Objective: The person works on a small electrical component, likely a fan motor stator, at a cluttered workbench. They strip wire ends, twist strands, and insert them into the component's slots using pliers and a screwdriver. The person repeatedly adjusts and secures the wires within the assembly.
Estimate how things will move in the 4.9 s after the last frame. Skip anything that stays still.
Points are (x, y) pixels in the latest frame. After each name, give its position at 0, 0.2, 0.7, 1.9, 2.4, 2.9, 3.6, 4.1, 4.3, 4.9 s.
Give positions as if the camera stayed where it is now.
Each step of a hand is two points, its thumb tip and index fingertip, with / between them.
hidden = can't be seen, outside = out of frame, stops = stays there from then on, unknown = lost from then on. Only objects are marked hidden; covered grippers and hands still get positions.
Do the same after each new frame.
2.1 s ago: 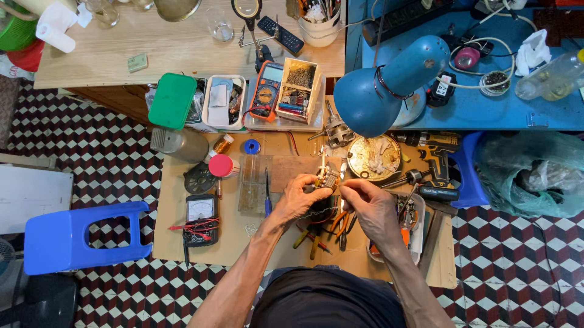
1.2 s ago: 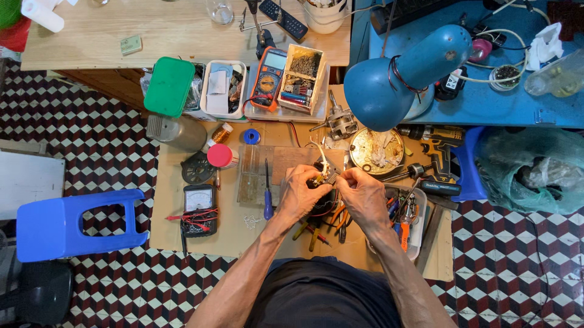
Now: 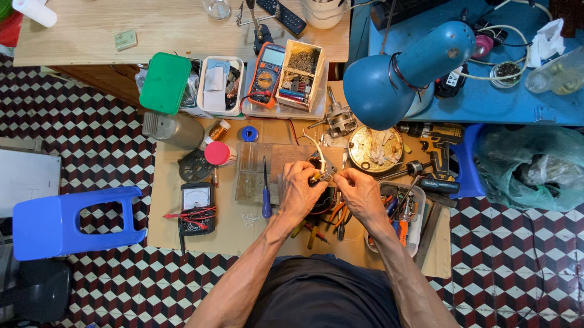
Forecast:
fan motor stator with white lead: (322, 171) (319, 172) (318, 178) (300, 184) (299, 190) (292, 227) (287, 255) (295, 270) (296, 276) (291, 294)
thin white string: (333, 188) (330, 188) (330, 192) (318, 194) (316, 198) (311, 224) (310, 243) (313, 253) (314, 257) (322, 263)
left hand: (324, 185)/(319, 175) (323, 185)/(317, 175) (322, 190)/(316, 178) (311, 192)/(308, 182) (310, 195)/(307, 184) (306, 222)/(303, 213) (301, 235)/(303, 229) (306, 245)/(306, 241) (308, 252)/(308, 247) (302, 247)/(299, 245)
right hand: (336, 175)/(336, 183) (334, 178)/(334, 182) (335, 181)/(335, 186) (323, 183)/(325, 188) (321, 189)/(323, 191) (315, 214)/(317, 218) (312, 236)/(313, 238) (317, 247)/(317, 246) (317, 251)/(319, 249) (326, 261)/(327, 256)

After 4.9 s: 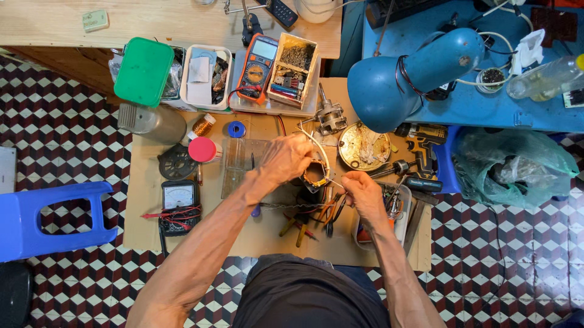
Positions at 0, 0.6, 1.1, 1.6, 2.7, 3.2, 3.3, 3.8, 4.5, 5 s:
fan motor stator with white lead: (315, 174) (321, 210) (326, 238) outside stops
thin white string: (338, 185) (342, 191) (354, 201) (410, 217) outside (534, 257) (529, 255) (519, 246) (422, 269) (430, 282)
left hand: (311, 157)/(307, 155) (339, 183)/(329, 183) (326, 203)/(328, 198) (363, 209)/(375, 201) (474, 299)/(478, 293) (430, 282)/(433, 271) (425, 278)/(429, 267) (439, 278)/(440, 265) (459, 306)/(462, 288) (439, 294)/(437, 277)
right hand: (344, 179)/(343, 176) (346, 193)/(344, 180) (387, 194)/(374, 193) (474, 220)/(455, 216) outside outside outside outside (469, 291)/(458, 279) (460, 296)/(444, 277)

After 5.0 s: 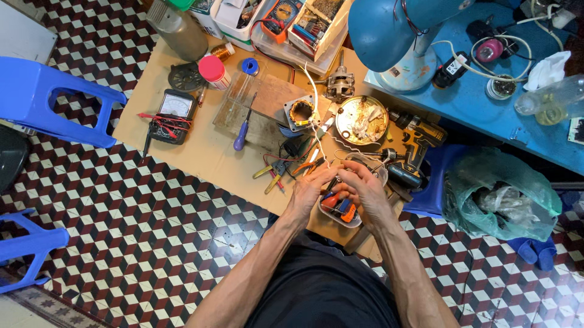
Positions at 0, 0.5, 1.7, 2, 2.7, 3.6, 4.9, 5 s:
left hand: (329, 171)/(338, 167) (324, 171)/(336, 168) (326, 173)/(333, 169) (337, 173)/(342, 166) (343, 173)/(351, 171) (345, 178)/(350, 176) (336, 180)/(341, 178) (337, 181)/(341, 177)
right hand: (344, 172)/(342, 163) (357, 187)/(354, 182) (343, 181)/(342, 173) (350, 176)/(350, 167) (358, 177)/(359, 166) (359, 184)/(354, 181) (355, 185)/(347, 185) (355, 185)/(349, 184)

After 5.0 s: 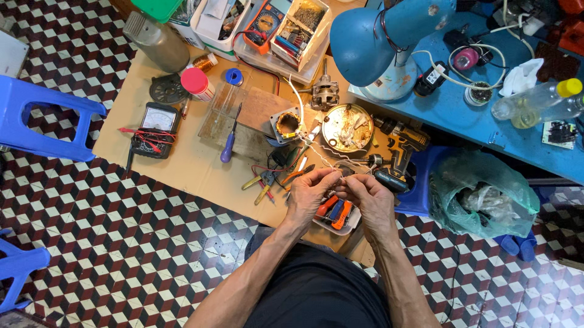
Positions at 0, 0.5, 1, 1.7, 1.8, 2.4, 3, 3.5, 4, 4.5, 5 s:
thin white string: (327, 162) (322, 164) (324, 164) (321, 167) (320, 167) (317, 168) (301, 168) (316, 164) (326, 172) (323, 174) (323, 179)
left hand: (334, 175)/(338, 172) (330, 174)/(332, 171) (333, 176)/(336, 173) (332, 181)/(333, 179) (330, 181)/(332, 180) (327, 183)/(328, 182) (306, 179)/(308, 178) (307, 168)/(310, 167) (314, 182)/(317, 182) stops
right hand: (353, 178)/(346, 178) (342, 185)/(339, 176) (342, 184)/(340, 179) (347, 182)/(341, 180) (345, 183)/(340, 181) (340, 192)/(336, 182) (314, 188)/(315, 180) (314, 177)/(313, 173) (318, 196)/(322, 186) (321, 190)/(322, 184) (333, 189)/(329, 185)

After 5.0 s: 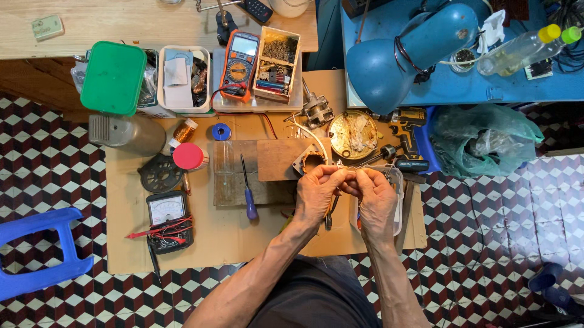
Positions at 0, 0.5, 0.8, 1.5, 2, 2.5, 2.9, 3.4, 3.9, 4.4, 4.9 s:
thin white string: (349, 167) (358, 182) (360, 189) (354, 193) (359, 198) (323, 185) (322, 164) (333, 156) (318, 166) (332, 162) (340, 158)
left hand: (342, 170)/(343, 169) (365, 212)/(375, 214) (385, 206)/(393, 207) (332, 187)/(342, 194) (372, 212)/(378, 214) (320, 206)/(318, 211) (292, 188)/(289, 186) (305, 177)/(305, 174) (314, 178)/(309, 173) (331, 179)/(326, 168) (336, 175)/(338, 157)
right hand: (363, 173)/(356, 170) (394, 195)/(388, 191) (398, 211)/(392, 206) (390, 213)/(383, 204) (386, 223)/(383, 217) (329, 208)/(328, 203) (301, 177)/(296, 178) (312, 167)/(310, 166) (319, 169)/(316, 169) (337, 165)/(335, 159) (345, 166)/(346, 159)

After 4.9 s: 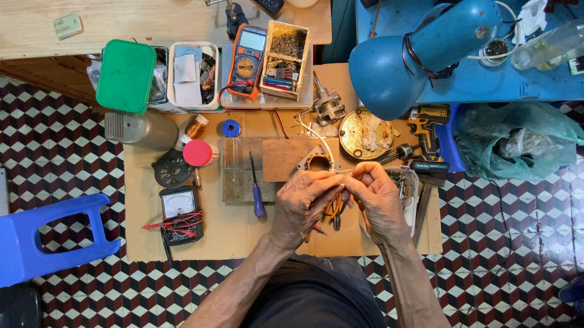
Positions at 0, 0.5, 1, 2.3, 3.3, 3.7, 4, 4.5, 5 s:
left hand: (338, 192)/(340, 176) (332, 182)/(334, 181) stops
right hand: (350, 180)/(352, 173) (352, 179)/(345, 173) (346, 183)/(341, 183) (347, 183)/(341, 183) (337, 187)/(334, 184) (337, 189)/(336, 184) (337, 190)/(337, 185) (339, 190)/(339, 185) (340, 190)/(342, 190)

